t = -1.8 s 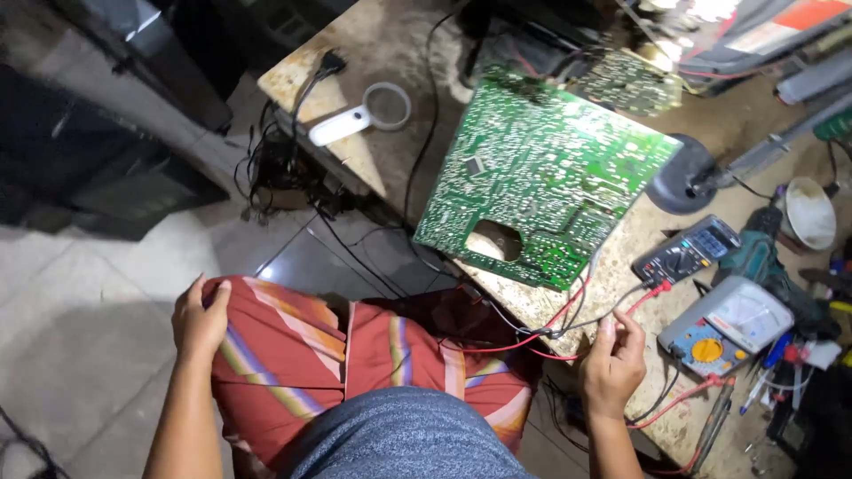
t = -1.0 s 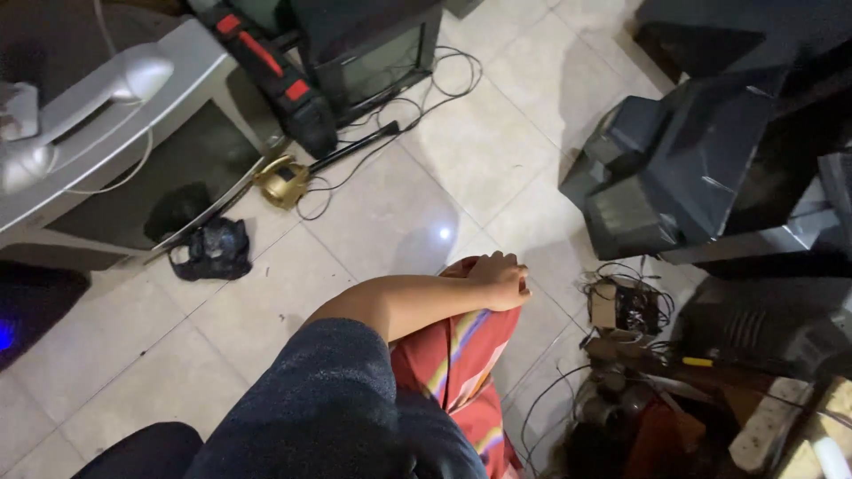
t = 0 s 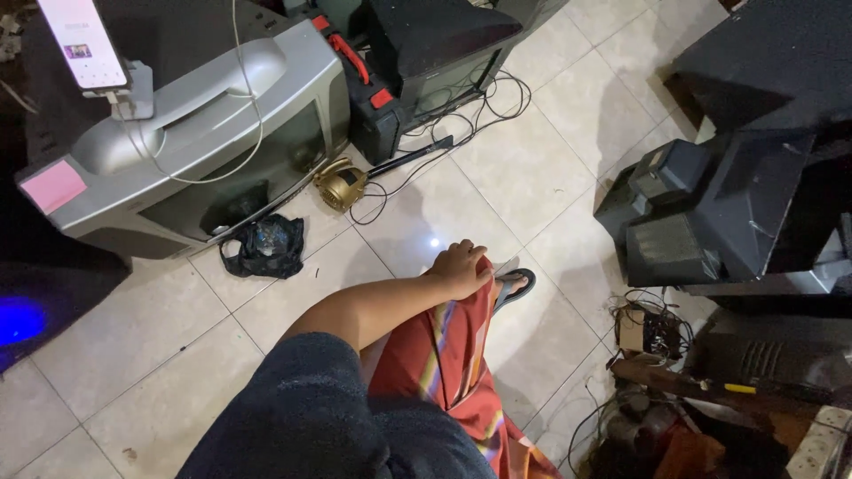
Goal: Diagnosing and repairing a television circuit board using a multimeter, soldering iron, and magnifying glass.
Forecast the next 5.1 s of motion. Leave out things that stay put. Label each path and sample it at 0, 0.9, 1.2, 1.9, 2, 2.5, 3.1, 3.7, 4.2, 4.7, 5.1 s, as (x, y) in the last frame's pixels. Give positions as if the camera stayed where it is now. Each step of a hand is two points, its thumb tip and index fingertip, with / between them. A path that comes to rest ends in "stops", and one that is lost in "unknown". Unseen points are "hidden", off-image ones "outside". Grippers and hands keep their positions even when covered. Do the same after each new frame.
left hand: (489, 271)/(483, 252) (500, 293)/(493, 274) (504, 279)/(506, 279) (501, 335)/(499, 314) (503, 327)/(505, 306) (548, 307)/(544, 294) (714, 428)/(729, 429) (699, 429)/(705, 422) (619, 338)/(642, 335) (608, 332)/(597, 322) (599, 329)/(592, 319)

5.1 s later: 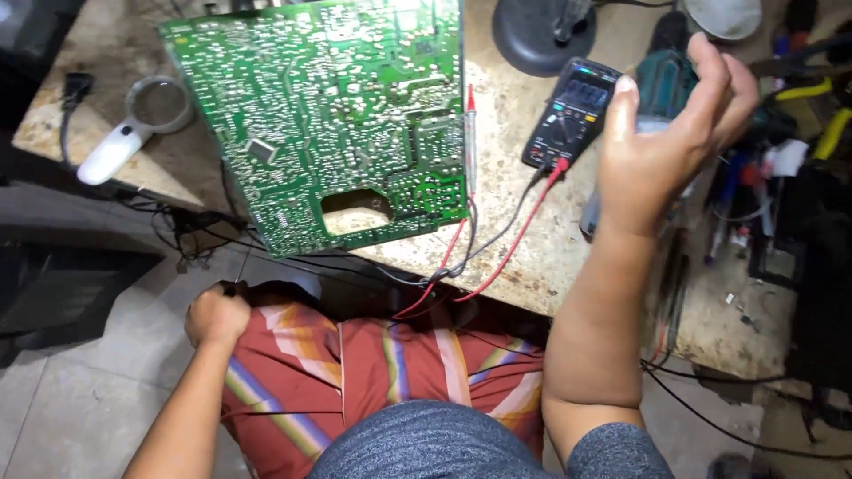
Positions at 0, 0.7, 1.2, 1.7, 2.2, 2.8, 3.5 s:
analog multimeter with yellow dial: (639, 180) (676, 207) (690, 200) stops
left hand: (236, 296)/(231, 297) (241, 293)/(230, 303) (239, 301)/(235, 301) (238, 302)/(233, 296) (242, 295)/(234, 290) (244, 293)/(238, 296) (148, 150)/(99, 122)
right hand: (628, 92)/(688, 43) (659, 155)/(728, 120) (627, 74)/(584, 78) (623, 69)/(587, 67) (625, 74)/(583, 66) (627, 74)/(580, 85) (636, 75)/(597, 81)

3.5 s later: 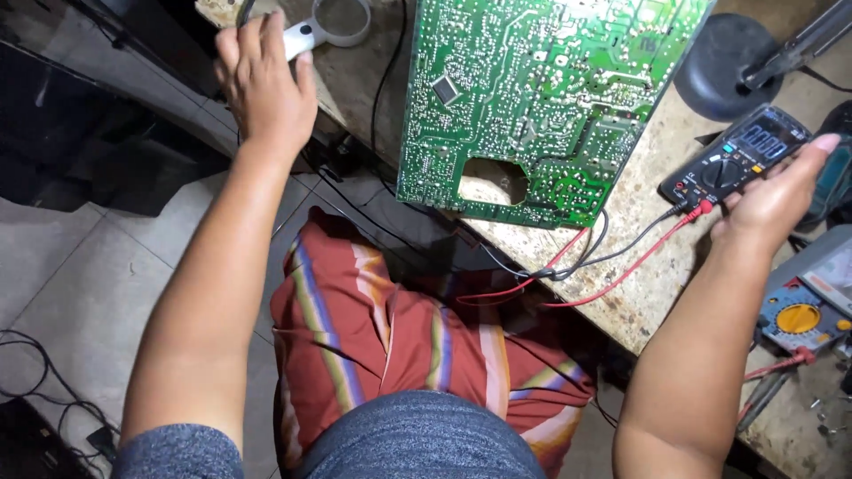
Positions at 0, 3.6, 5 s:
white magnifying glass: (314, 32) (435, 138) (455, 161)
left hand: (305, 60)/(280, 18) (419, 147)/(417, 105) (417, 150)/(436, 129)

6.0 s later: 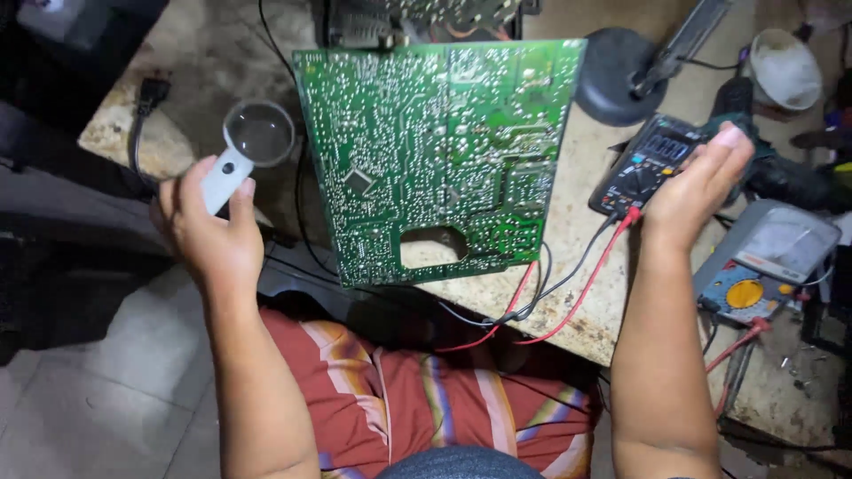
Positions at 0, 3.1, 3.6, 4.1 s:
black digital multimeter: (647, 166) (741, 173) stops
right hand: (732, 143)/(719, 123) outside outside outside

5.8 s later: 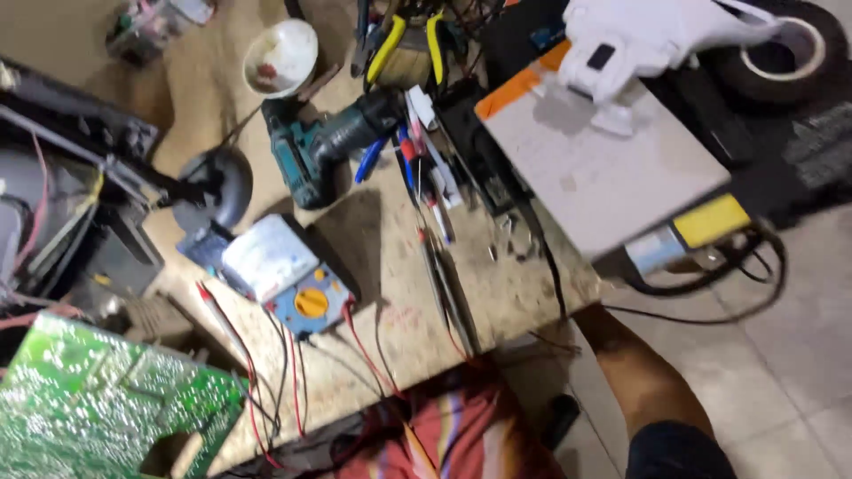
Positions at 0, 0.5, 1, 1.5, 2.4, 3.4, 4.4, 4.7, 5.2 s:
plastic water bottle with blue label: hidden hidden (568, 387) (421, 476) (406, 251) (396, 284) (428, 316) (552, 436) hidden
right hand: (565, 299)/(577, 284) (543, 308)/(551, 295) (562, 394)/(556, 372) outside/(435, 410) (423, 245)/(404, 236) (412, 278)/(395, 271) (432, 347)/(428, 292) (580, 468)/(538, 391) (520, 307)/(526, 279)

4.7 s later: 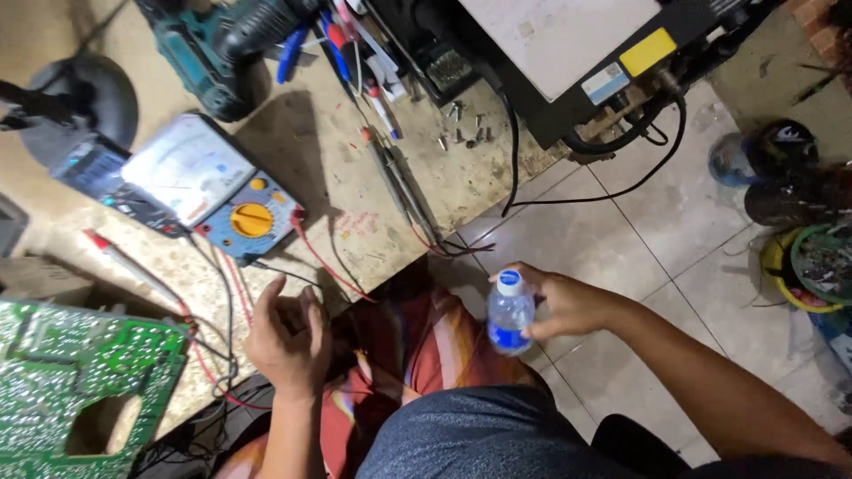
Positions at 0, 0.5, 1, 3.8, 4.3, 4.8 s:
black soldering iron: (466, 51) (466, 51) hidden (487, 107) (520, 86) (520, 87)
left hand: (304, 292)/(277, 276) (314, 291)/(285, 281) (272, 303)/(258, 305) unknown
right hand: (534, 335)/(497, 281) (460, 231)/(464, 206) (445, 238)/(446, 224) (457, 117)/(462, 91) (503, 98)/(513, 74) (501, 96)/(516, 83)

